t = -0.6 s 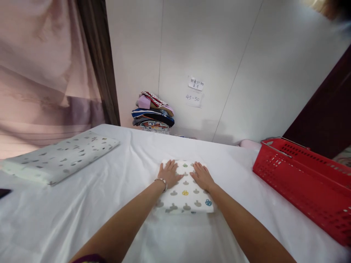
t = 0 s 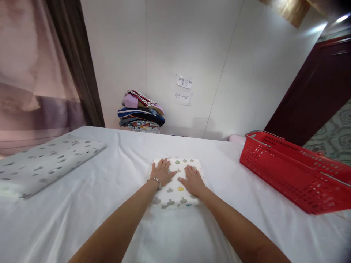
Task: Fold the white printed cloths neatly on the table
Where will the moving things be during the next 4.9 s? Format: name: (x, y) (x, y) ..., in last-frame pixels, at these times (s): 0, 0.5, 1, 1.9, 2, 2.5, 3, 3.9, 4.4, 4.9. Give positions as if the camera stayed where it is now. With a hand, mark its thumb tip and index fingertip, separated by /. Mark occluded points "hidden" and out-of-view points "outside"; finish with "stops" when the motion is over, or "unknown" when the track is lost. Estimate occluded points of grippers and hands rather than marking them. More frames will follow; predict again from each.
white mushroom-print cloth: (178, 182) (178, 182) (178, 182) (178, 182) (178, 182) (178, 182) (178, 182) (178, 182) (178, 182) (187, 177)
left hand: (175, 172)/(170, 162) (178, 178)/(173, 169) (179, 187)/(174, 176) (173, 192)/(169, 182) (172, 192)/(169, 183) (171, 193)/(169, 183) (172, 195)/(170, 184) (164, 216)/(169, 189) (147, 208)/(168, 192) (167, 181)/(172, 164)
right hand: (179, 179)/(184, 168) (181, 178)/(186, 168) (184, 191)/(188, 178) (188, 189)/(190, 179) (182, 185)/(185, 173) unknown

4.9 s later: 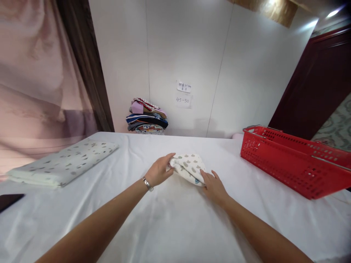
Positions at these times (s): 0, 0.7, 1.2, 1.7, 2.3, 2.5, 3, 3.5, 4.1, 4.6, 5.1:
white mushroom-print cloth: (189, 167) (171, 176) (177, 173) stops
left hand: (171, 168)/(175, 154) (183, 132)/(182, 124) (161, 156)/(156, 155) (166, 168)/(159, 165) (179, 186)/(181, 182) (180, 185)/(181, 182) (180, 184)/(181, 183) (177, 184)/(180, 185) (179, 185)/(181, 185) (182, 188)/(183, 184) (179, 192)/(178, 186)
right hand: (207, 187)/(200, 171) (202, 170)/(199, 159) (200, 170)/(200, 167) (196, 175)/(195, 170) (201, 184)/(201, 185) (199, 184)/(199, 185) (200, 184)/(200, 187) (204, 182)/(203, 187) (204, 181)/(199, 184) (200, 186)/(198, 187) (203, 185)/(198, 188)

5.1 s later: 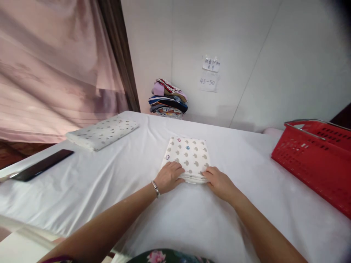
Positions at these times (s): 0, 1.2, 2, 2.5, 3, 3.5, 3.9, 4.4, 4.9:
left hand: (185, 179)/(184, 173) (167, 171)/(166, 173) (168, 173)/(167, 174) (168, 173)/(168, 173) (168, 173)/(167, 173) (167, 172)/(165, 173) (167, 172)/(168, 173) (168, 172)/(169, 173) (165, 173)/(166, 166)
right hand: (211, 179)/(205, 181) (213, 180)/(208, 180) (168, 144)/(170, 139) (168, 146)/(170, 141) (183, 189)/(179, 174) (169, 173)/(170, 157) (171, 182)/(167, 166) (172, 182)/(167, 166) (174, 185)/(168, 169)

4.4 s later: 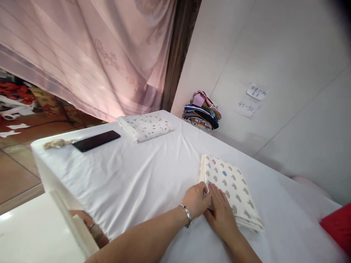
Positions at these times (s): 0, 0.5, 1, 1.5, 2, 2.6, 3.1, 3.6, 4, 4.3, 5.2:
white mushroom-print cloth: (228, 188) (230, 187) (226, 186) (237, 192) (241, 191) (241, 188) (242, 190) (248, 190) stops
left hand: (208, 194)/(207, 194) (203, 192)/(204, 185) (202, 190)/(201, 178) (225, 226)/(224, 216) (205, 167)/(205, 156) (205, 165)/(209, 163) (203, 164)/(206, 163) (226, 180)/(227, 171) (225, 180)/(224, 172) (235, 193)/(231, 180) (232, 192)/(230, 180)
right hand: (207, 206)/(207, 186) (210, 211)/(208, 190) (246, 195)/(251, 189) (255, 191)/(253, 181) (225, 220)/(227, 196) (226, 224)/(228, 198) (227, 223)/(226, 199) (227, 224)/(227, 200) (235, 239)/(229, 212) (247, 220)/(237, 208) (234, 171)/(235, 165)

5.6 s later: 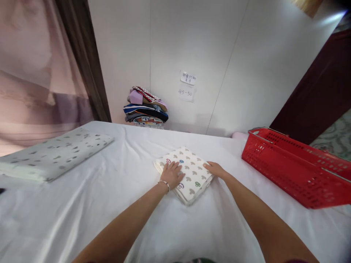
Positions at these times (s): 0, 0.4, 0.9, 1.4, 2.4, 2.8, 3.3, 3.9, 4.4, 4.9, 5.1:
left hand: (185, 175)/(183, 168) (199, 204)/(199, 187) (199, 190)/(199, 188) (199, 187)/(198, 191) (204, 217)/(204, 205) (156, 172)/(159, 160) (156, 168)/(161, 161) (167, 171)/(168, 162) (166, 171)/(168, 163) (166, 165)/(160, 162) (165, 161)/(161, 157)
right hand: (203, 165)/(203, 165) (207, 164)/(206, 167) (214, 173)/(209, 171) (215, 172)/(209, 173) (199, 181)/(195, 173) (208, 172)/(209, 166) (205, 167)/(206, 161) (189, 174)/(186, 165) (189, 172)/(189, 165) (205, 164)/(206, 160) (202, 166)/(202, 162)

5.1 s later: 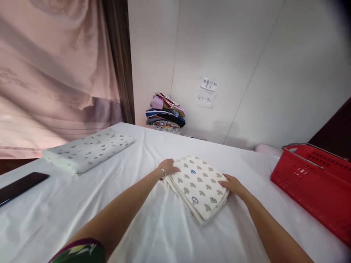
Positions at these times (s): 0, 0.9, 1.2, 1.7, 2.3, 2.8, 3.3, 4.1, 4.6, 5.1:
white mushroom-print cloth: (197, 184) (191, 189) (187, 194) (189, 195) (188, 194) (189, 197) (188, 197) (186, 193) stops
left hand: (179, 169)/(175, 164) (174, 191)/(166, 175) (169, 204)/(164, 192) (165, 205)/(162, 209) (163, 208)/(163, 210) (164, 208)/(162, 210) (164, 197)/(164, 202) (167, 210)/(162, 207) (166, 211)/(161, 210) (166, 211)/(161, 210)
right hand: (220, 181)/(220, 176) (215, 201)/(216, 189) (208, 208)/(208, 193) (171, 213)/(169, 204) (171, 211)/(167, 208) (167, 218)/(165, 205) (173, 215)/(164, 207) (167, 176)/(169, 165) (165, 173)/(169, 163) (166, 182)/(171, 170)

